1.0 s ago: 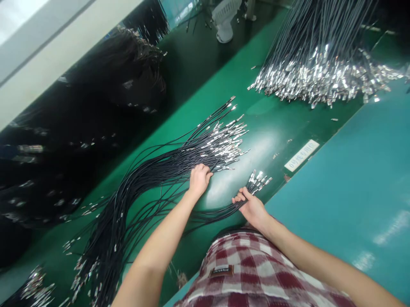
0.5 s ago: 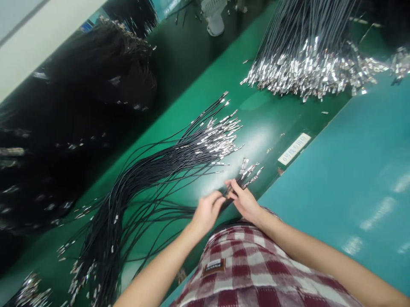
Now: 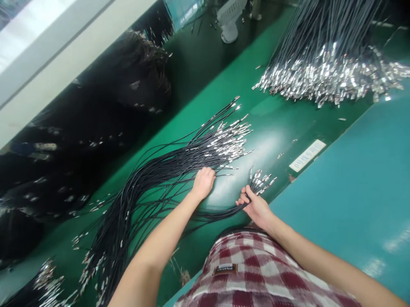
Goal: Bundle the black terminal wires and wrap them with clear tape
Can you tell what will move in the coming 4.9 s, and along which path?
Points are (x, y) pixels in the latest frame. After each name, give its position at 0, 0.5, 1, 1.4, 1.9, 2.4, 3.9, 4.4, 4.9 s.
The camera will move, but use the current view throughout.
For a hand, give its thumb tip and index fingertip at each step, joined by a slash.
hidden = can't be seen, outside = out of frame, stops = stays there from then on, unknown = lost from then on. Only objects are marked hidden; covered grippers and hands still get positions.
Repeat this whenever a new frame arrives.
left hand: (216, 177)/(216, 179) (240, 186)/(241, 189) (222, 195)/(221, 199) (226, 206)/(229, 206) (228, 209)/(226, 208) (239, 200)/(238, 203) (202, 170)/(201, 171) (201, 161)/(201, 162) (226, 199)/(225, 201)
right hand: (245, 185)/(242, 191) (241, 187)/(240, 192) (241, 185)/(238, 189) (238, 188)/(234, 188) (234, 193)/(231, 193) (236, 190)/(236, 193) (240, 192)/(239, 196) (238, 187)/(237, 191) (239, 189)/(240, 196)

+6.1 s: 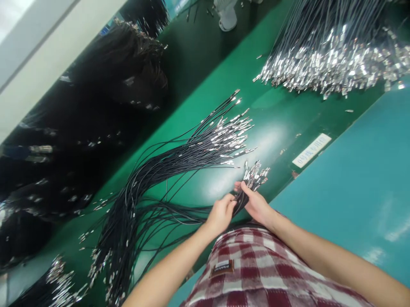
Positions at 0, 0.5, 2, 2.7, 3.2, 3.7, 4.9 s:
bundle of black terminal wires: (221, 212) (222, 214) (224, 214) (225, 214) (228, 217) (227, 214) (227, 214)
left hand: (235, 203)/(237, 208) (208, 165)/(209, 164) (210, 185)/(212, 185) (218, 187)/(222, 189) (235, 191)/(233, 194) (219, 184)/(219, 185) (215, 200)/(215, 203)
right hand: (240, 181)/(237, 185) (249, 182)/(247, 189) (249, 185)/(248, 191) (247, 184)/(247, 189) (247, 183)/(248, 190) (247, 184)/(246, 186) (244, 188)/(244, 183)

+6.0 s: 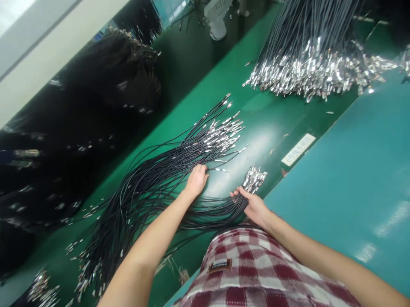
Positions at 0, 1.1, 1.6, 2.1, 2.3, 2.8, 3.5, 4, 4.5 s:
left hand: (207, 173)/(209, 173) (227, 199)/(230, 199) (191, 180)/(193, 180) (209, 211)/(211, 210) (207, 212)/(211, 209) (200, 188)/(196, 185) (226, 200)/(225, 201) (219, 191)/(218, 194) (203, 186)/(203, 186)

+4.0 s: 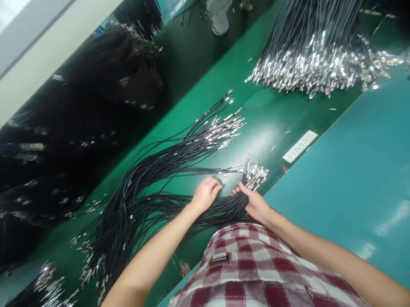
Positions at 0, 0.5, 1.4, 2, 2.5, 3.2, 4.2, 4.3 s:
left hand: (219, 187)/(219, 190) (204, 182)/(204, 182) (214, 190)/(215, 196) (227, 203)/(228, 210) (227, 190)/(222, 191) (209, 177)/(211, 175) (193, 168)/(194, 167) (194, 171)/(194, 170)

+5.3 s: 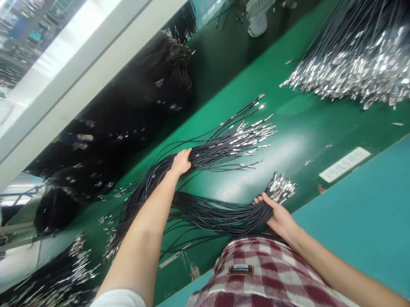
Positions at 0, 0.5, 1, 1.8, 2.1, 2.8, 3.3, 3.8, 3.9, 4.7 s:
bundle of black terminal wires: (229, 218) (230, 217) (233, 216) (233, 218) (232, 216) (239, 217) (234, 215) stops
left hand: (187, 161)/(191, 149) (189, 156)/(190, 156) (214, 207)/(212, 211) (220, 215)/(215, 209) (214, 167)/(214, 165) (237, 210)/(240, 210) (241, 218)/(245, 218) (228, 175)/(229, 174) (221, 170)/(223, 169) (253, 213)/(249, 217)

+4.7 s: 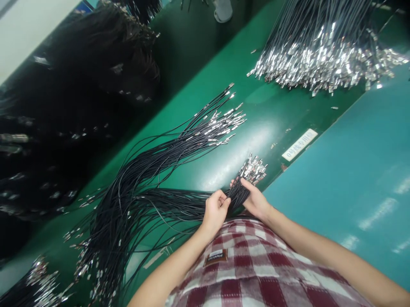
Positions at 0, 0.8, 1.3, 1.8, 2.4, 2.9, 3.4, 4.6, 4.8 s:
left hand: (229, 199)/(226, 204) (208, 166)/(209, 164) (207, 186)/(206, 190) (196, 182)/(195, 187) (228, 175)/(228, 179) (201, 162)/(201, 160) (193, 155)/(194, 155) (167, 164)/(167, 158) (171, 164)/(170, 168)
right hand: (239, 180)/(236, 180) (234, 180)/(236, 182) (232, 182)/(232, 181) (230, 181)/(231, 180) (233, 182)/(232, 179) stops

